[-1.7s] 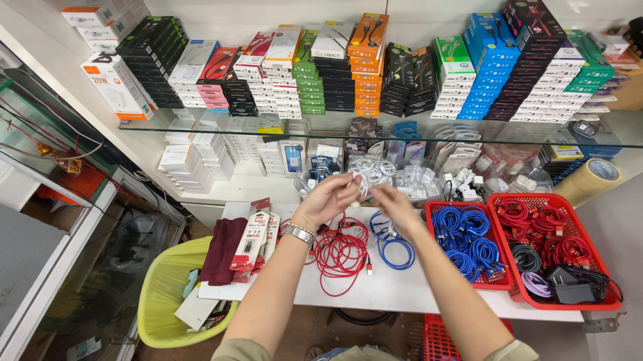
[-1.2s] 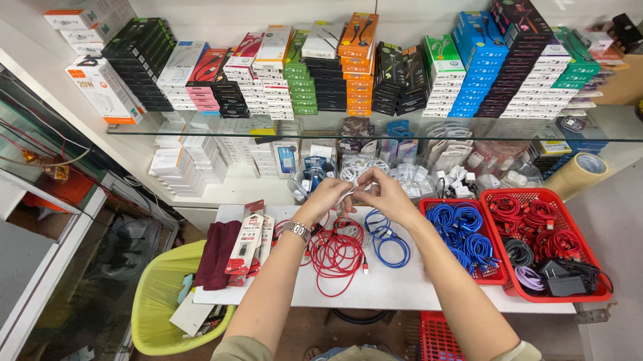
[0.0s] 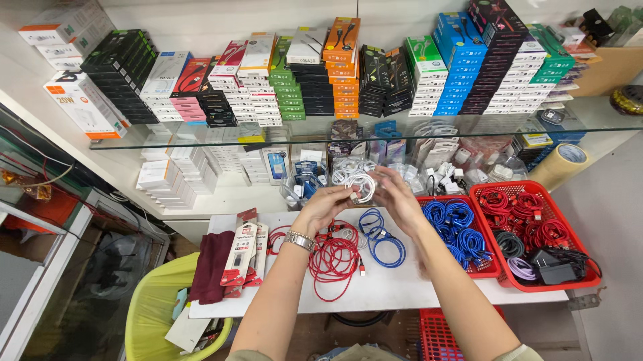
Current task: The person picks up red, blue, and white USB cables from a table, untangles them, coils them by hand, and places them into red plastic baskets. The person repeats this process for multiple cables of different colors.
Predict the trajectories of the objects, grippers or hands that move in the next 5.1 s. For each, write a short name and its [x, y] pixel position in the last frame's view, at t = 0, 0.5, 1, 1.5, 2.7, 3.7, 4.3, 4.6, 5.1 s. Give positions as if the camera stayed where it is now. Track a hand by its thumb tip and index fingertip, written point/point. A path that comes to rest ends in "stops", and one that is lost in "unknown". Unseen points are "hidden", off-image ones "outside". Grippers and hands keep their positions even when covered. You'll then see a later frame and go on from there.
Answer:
white USB cable: [362, 187] [362, 188] [370, 184] [383, 188] [426, 203] [508, 241] [505, 237] stops
red USB cable: hidden hidden [288, 243] [288, 243] [288, 243] [288, 243] [288, 243] [288, 243] [312, 237]
left hand: [349, 190]/[356, 190] [349, 188]/[354, 189] [368, 188]/[365, 185] [376, 195]/[376, 187] [417, 203]/[420, 199] [502, 225]/[506, 224] [482, 213]/[486, 213] [427, 202]/[430, 201] [320, 212]/[322, 209]
right hand: [385, 179]/[376, 171] [387, 193]/[383, 190] [391, 184]/[394, 181] [394, 190]/[393, 184] [438, 201]/[433, 194] [523, 238]/[519, 234] [495, 213]/[500, 207] [437, 204]/[439, 197] [344, 240]/[342, 236]

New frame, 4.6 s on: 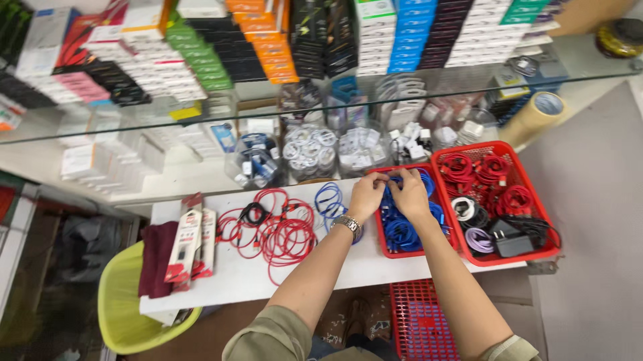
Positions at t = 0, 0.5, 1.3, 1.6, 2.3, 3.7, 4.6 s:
red USB cable: [248, 226] [271, 219] [319, 197] [309, 183] [305, 190] [300, 168] [314, 158]
left hand: [381, 182]/[385, 179] [264, 202]/[268, 197] [299, 195]/[305, 184] [278, 179]/[281, 182] [280, 171]/[297, 165] [291, 202]/[288, 194] [305, 179]/[293, 153]
right hand: [391, 184]/[394, 175] [298, 225]/[297, 220] [303, 146]/[294, 142] [353, 165]/[354, 160] [298, 202]/[304, 188] [284, 175]/[280, 182] [308, 175]/[302, 178]

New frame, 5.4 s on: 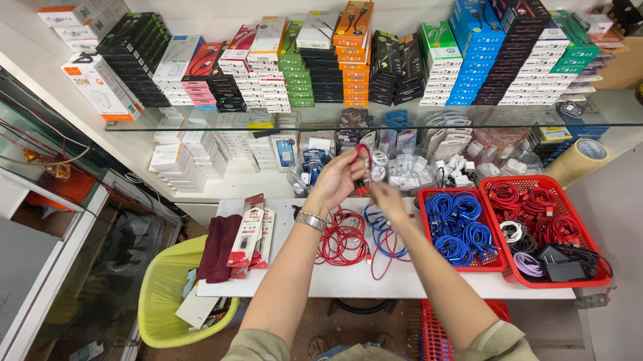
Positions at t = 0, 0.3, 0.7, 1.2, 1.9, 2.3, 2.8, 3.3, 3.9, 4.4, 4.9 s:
red USB cable: [363, 168] [342, 177] [365, 174] [366, 180] [368, 190] [338, 156] [320, 164] [344, 186] [361, 183] [359, 197] [354, 175]
left hand: [353, 151]/[363, 156] [342, 162]/[346, 170] [357, 159]/[367, 165] [368, 173]/[365, 190] [374, 180]/[370, 202] [322, 136]/[329, 142] [296, 145]/[303, 150] [341, 159]/[351, 166] [357, 167]/[363, 175] [367, 183]/[364, 203] [358, 169]/[359, 174]
right hand: [370, 183]/[365, 187] [352, 206]/[346, 213] [373, 178]/[368, 180] [385, 168]/[382, 172] [394, 182]/[387, 187] [397, 192]/[391, 201] [405, 230]/[402, 242] [342, 205]/[336, 210] [378, 188]/[369, 192] [381, 189]/[377, 188] [356, 203]/[358, 197]

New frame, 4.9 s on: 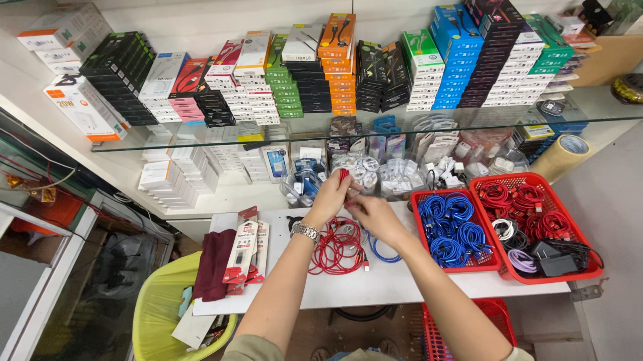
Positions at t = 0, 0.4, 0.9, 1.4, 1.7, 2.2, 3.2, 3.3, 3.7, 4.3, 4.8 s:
red USB cable: [347, 183] [354, 204] [366, 193] [388, 193] [389, 194] [426, 194] [520, 207] [519, 208] [521, 207] [514, 212] [514, 212]
left hand: [350, 177]/[351, 182] [358, 191]/[358, 201] [354, 200]/[353, 192] [379, 193]/[380, 188] [383, 194]/[387, 188] [422, 194]/[418, 188] [510, 212]/[503, 206] [508, 215]/[505, 210] [510, 209]/[508, 206] [424, 191]/[425, 191] [324, 207]/[325, 204]
right hand: [350, 211]/[351, 204] [360, 203]/[358, 195] [383, 200]/[384, 193] [394, 194]/[401, 180] [402, 206]/[394, 197] [435, 202]/[431, 203] [534, 208]/[536, 202] [536, 209]/[536, 205] [536, 210]/[534, 208] [431, 188]/[429, 187] [338, 227]/[337, 227]

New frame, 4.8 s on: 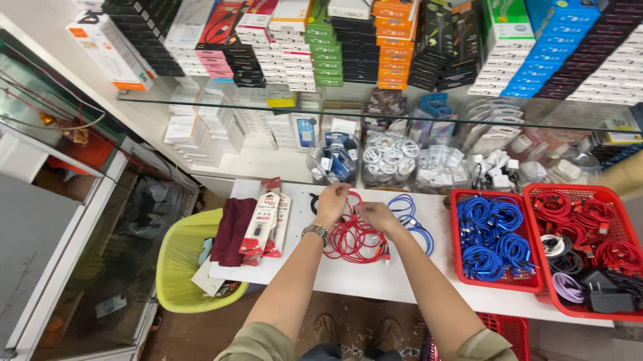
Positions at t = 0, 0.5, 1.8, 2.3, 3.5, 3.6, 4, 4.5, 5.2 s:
red USB cable: [350, 216] [340, 178] [352, 180] [374, 183] [329, 168] [363, 198] [340, 185] [307, 186] [347, 157]
left hand: [346, 189]/[347, 186] [336, 186]/[341, 188] [335, 181]/[344, 185] [365, 189]/[363, 206] [339, 175]/[338, 168] [351, 193]/[336, 205] [316, 185]/[308, 181] [285, 200]/[280, 201] [329, 142]/[339, 141]
right hand: [358, 211]/[356, 210] [359, 169]/[354, 157] [377, 182]/[371, 178] [389, 179]/[386, 180] [376, 203]/[369, 208] [386, 202]/[383, 205] [397, 215]/[394, 218] [424, 240]/[429, 206] [358, 214]/[346, 219]

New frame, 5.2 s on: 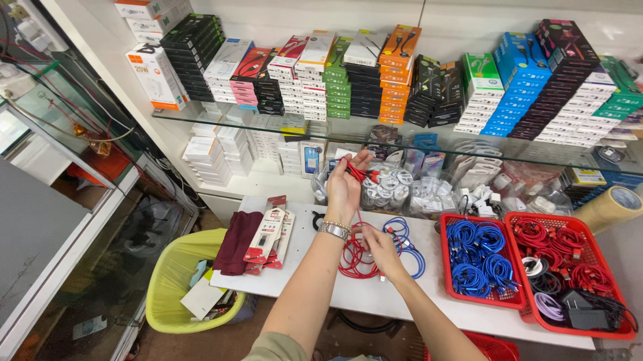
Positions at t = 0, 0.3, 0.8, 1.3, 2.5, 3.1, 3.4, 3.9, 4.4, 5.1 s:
red USB cable: [357, 178] [355, 221] [352, 189] [377, 196] [397, 214] [419, 216] [432, 218] [484, 234] [555, 256] [576, 256]
left hand: [345, 160]/[353, 159] [364, 212]/[359, 221] [369, 186]/[361, 193] [381, 179]/[386, 188] [393, 212]/[392, 204] [413, 215]/[416, 211] [429, 212]/[428, 215] [486, 231]/[478, 224] [535, 257]/[538, 250] [531, 245]/[532, 244]
right hand: [365, 227]/[353, 232] [403, 212]/[399, 211] [378, 229]/[372, 225] [372, 229]/[365, 228] [412, 217]/[414, 208] [425, 214]/[427, 207] [441, 219]/[449, 204] [498, 238]/[493, 231] [561, 258]/[561, 258] [545, 242]/[543, 239]

